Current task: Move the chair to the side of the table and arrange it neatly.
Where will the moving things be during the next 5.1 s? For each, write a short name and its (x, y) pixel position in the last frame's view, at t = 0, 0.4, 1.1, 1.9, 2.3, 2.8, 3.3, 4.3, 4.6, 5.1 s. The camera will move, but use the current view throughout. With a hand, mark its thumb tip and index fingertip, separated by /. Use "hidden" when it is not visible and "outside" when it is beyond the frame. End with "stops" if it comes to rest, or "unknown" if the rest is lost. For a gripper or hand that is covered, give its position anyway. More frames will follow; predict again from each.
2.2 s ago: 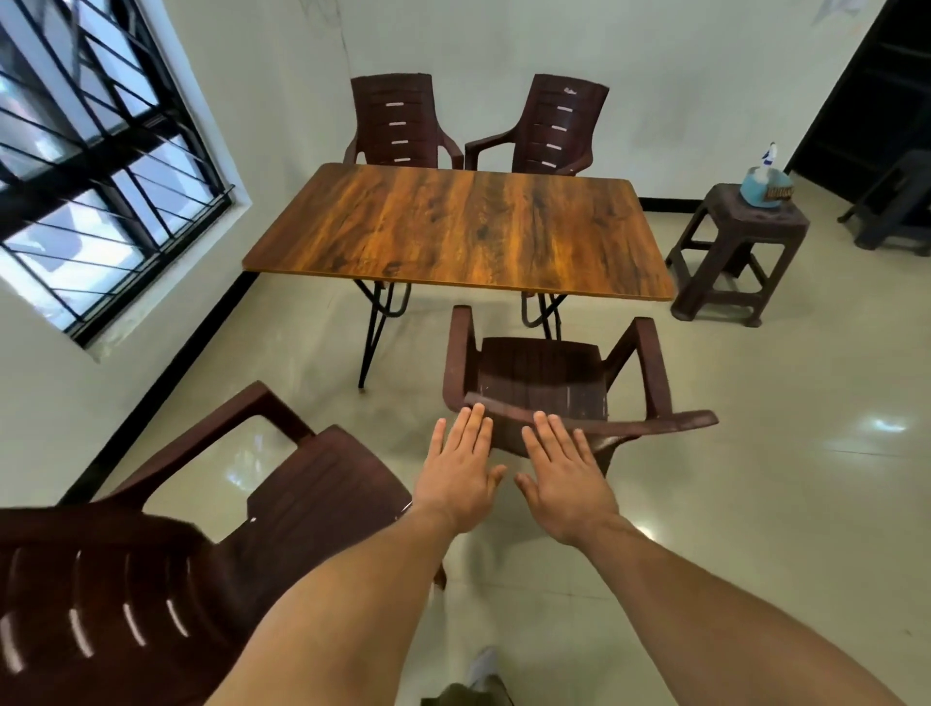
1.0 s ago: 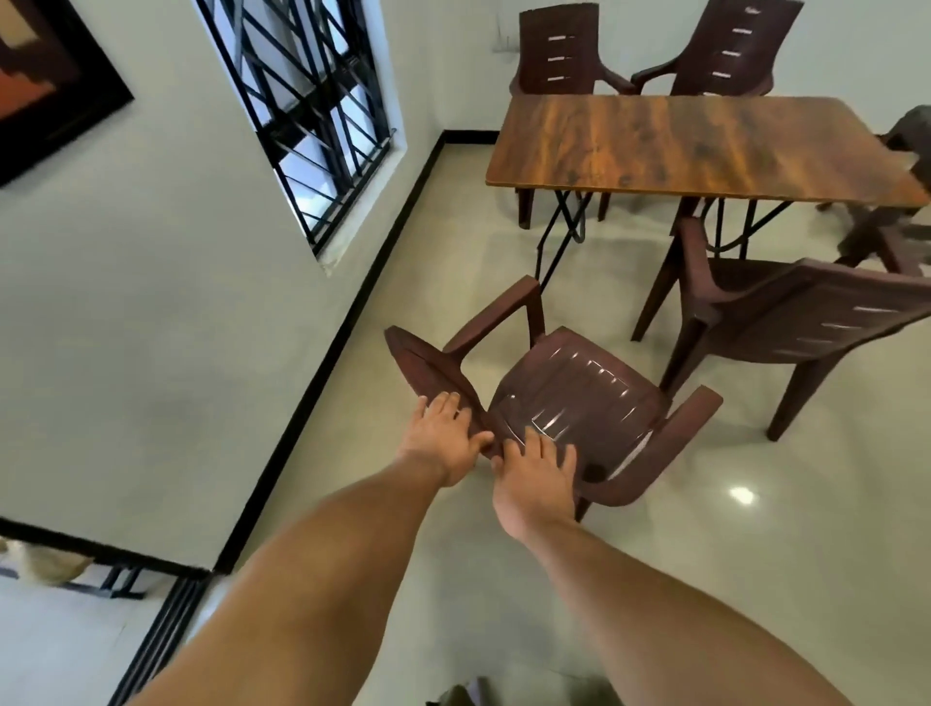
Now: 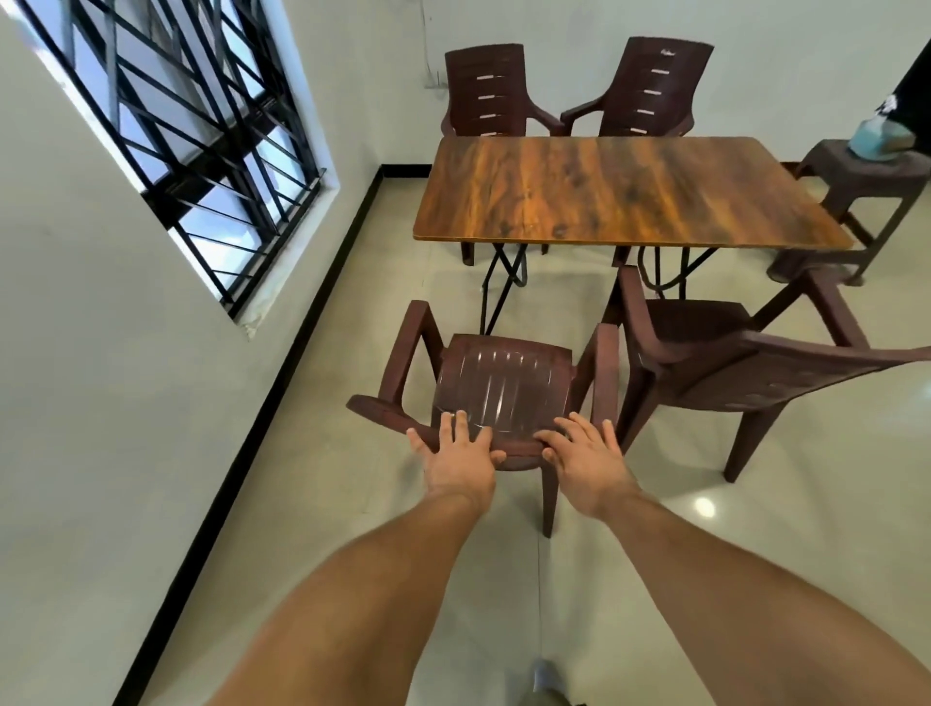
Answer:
maroon plastic armchair: (492, 405) (511, 374) (516, 342) (521, 349) (519, 353) stops
maroon plastic armchair: (720, 361) (720, 361) (720, 361) (715, 357) (710, 358) (711, 360) (712, 363) (716, 371) (713, 371) (698, 375)
left hand: (487, 452)/(486, 421) (547, 383)/(546, 368) (569, 338)/(547, 333) (610, 344)/(622, 342) (612, 346)/(624, 333) (611, 349)/(626, 333) (609, 352)/(626, 339) (607, 355)/(626, 346) (608, 356)/(626, 346) (647, 335)/(609, 322)
right hand: (550, 444)/(538, 429) (600, 371)/(589, 360) (629, 321)/(627, 311) (771, 342)/(737, 328) (769, 344)/(737, 331) (766, 344)/(738, 332) (765, 345)/(740, 337) (767, 351)/(733, 346) (764, 354)/(732, 350) (723, 334)/(736, 311)

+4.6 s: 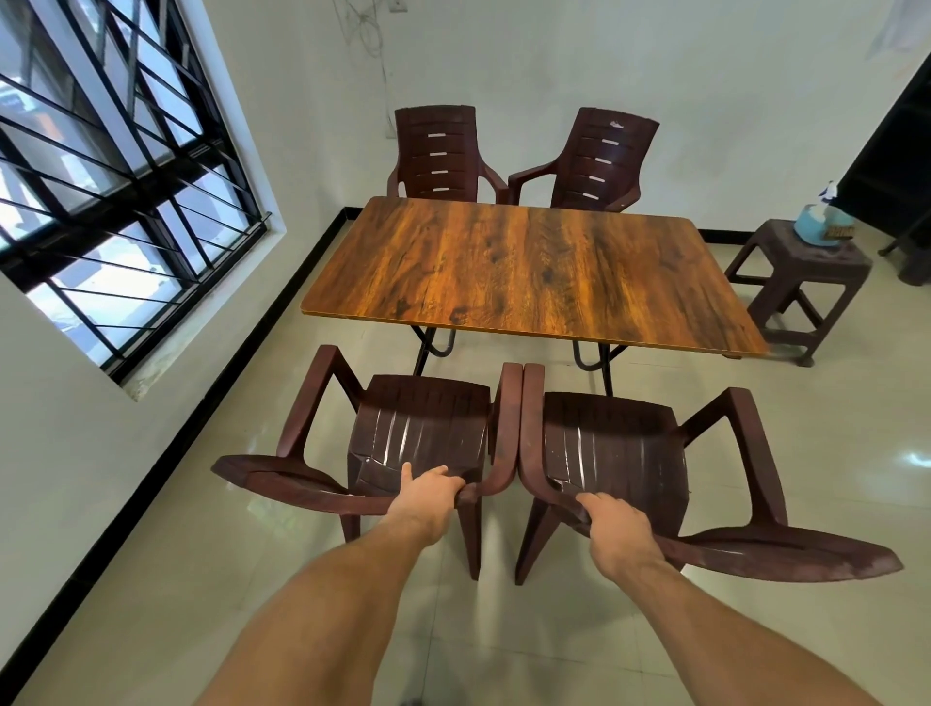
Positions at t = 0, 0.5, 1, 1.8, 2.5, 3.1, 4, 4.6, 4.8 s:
maroon plastic armchair: (626, 472) (527, 154) stops
maroon plastic armchair: (439, 160) (439, 160) (439, 160) (439, 160) (439, 160) (439, 160) (439, 160) (418, 137) (422, 137)
left hand: (430, 503)/(463, 485) (468, 488)/(444, 455) (334, 412)/(323, 389) (250, 316)/(261, 300) (317, 262)/(343, 260) (361, 207)/(380, 209) (425, 133)/(438, 138) (425, 105)/(434, 112) (427, 107)/(437, 112)
right hand: (606, 518)/(576, 505) (553, 495)/(581, 458) (391, 405)/(411, 377) (273, 312)/(293, 295) (324, 260)/(346, 262) (364, 210)/(383, 216) (428, 131)/(440, 135) (418, 99)/(419, 111) (419, 101)/(417, 113)

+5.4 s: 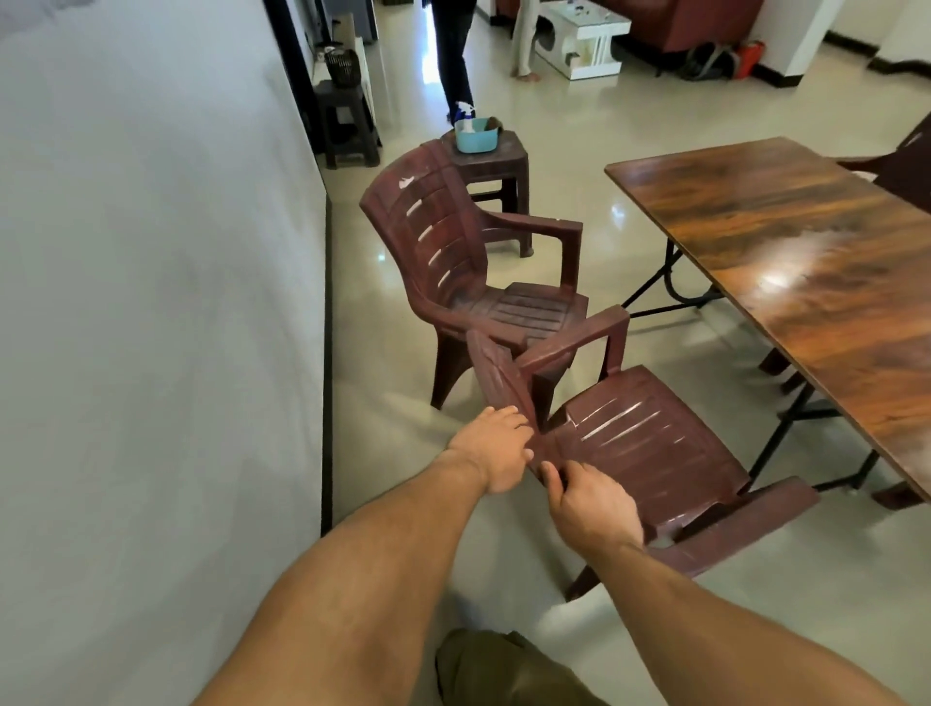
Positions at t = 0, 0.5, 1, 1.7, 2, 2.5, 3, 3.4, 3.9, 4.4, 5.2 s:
maroon plastic armchair: (611, 451) (623, 415) (618, 420) (652, 438) (653, 439) (653, 440) (653, 443) (665, 438) (664, 442) (657, 420) (657, 420)
left hand: (530, 446)/(529, 421) (568, 395)/(550, 395) (559, 400)/(534, 392) (577, 368)/(560, 366) (563, 393)/(559, 369) (565, 387)/(552, 366) (549, 391)/(545, 366) (573, 382)/(567, 361) (569, 385)/(569, 370) (577, 366)/(598, 346) (418, 206)/(423, 186)
right hand: (544, 461)/(561, 489) (574, 412)/(586, 437) (544, 416)/(579, 429) (567, 413)/(594, 425) (572, 416)/(599, 418) (576, 417)/(609, 415) (574, 421)/(603, 417) (596, 410)/(625, 406) (583, 406)/(619, 410) (607, 392)/(650, 397) (421, 192)/(440, 184)

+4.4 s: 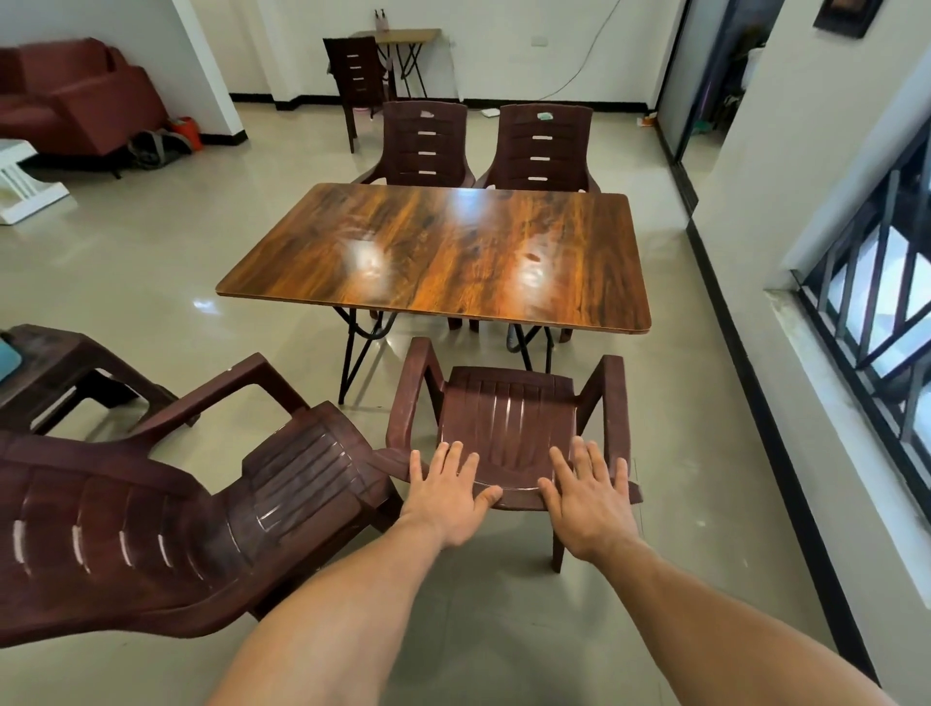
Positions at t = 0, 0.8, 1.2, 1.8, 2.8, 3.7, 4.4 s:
maroon plastic armchair: (506, 437) (506, 437) (506, 437) (506, 437) (506, 437) (479, 437) (459, 422)
maroon plastic armchair: (221, 512) (221, 512) (205, 506) (196, 523) (261, 392) (261, 385) (256, 396)
left hand: (495, 484)/(471, 448) (73, 548)/(40, 516) outside outside (182, 405)/(185, 388) (240, 427)/(254, 424) (240, 447)/(264, 444)
right hand: (544, 476)/(557, 442) (63, 531)/(77, 488) outside outside (189, 426)/(191, 405) (360, 453)/(375, 445) (375, 450)/(381, 458)

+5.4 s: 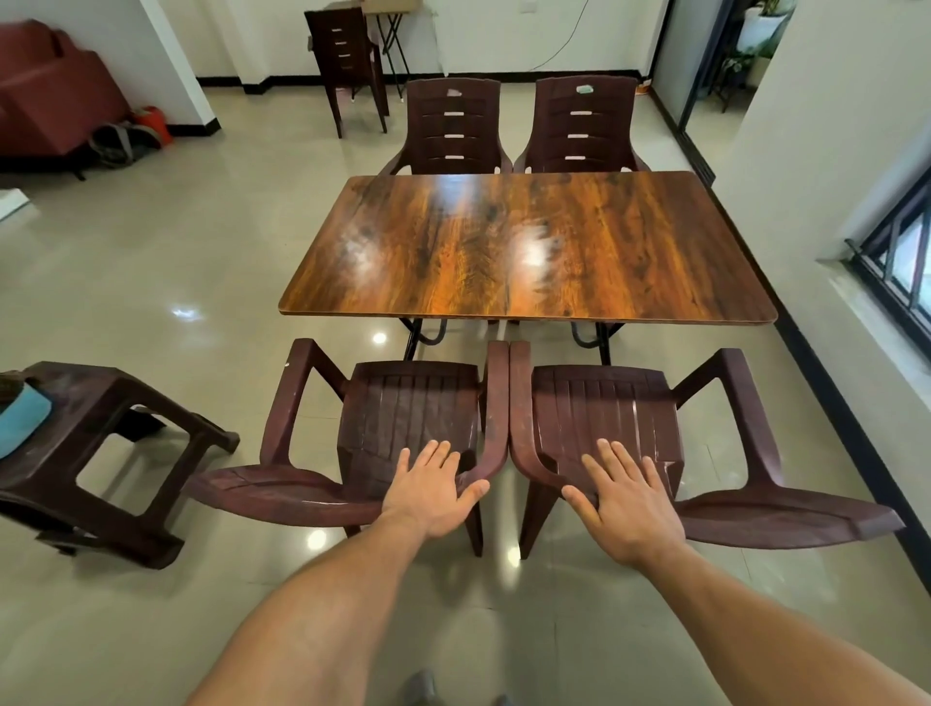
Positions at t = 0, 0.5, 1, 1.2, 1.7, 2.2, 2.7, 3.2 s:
left hand: (484, 479)/(455, 449) (465, 497)/(449, 502) (463, 460)/(438, 430) (463, 458)/(441, 430) (345, 419)/(332, 387) (192, 348)/(200, 323) (207, 298)/(218, 276) (249, 262)/(271, 246)
right hand: (569, 483)/(586, 448) (562, 489)/(585, 505) (568, 479)/(584, 443) (562, 471)/(577, 437) (387, 407)/(403, 378) (219, 354)/(249, 337) (235, 293)/(263, 281) (261, 270)/(288, 265)

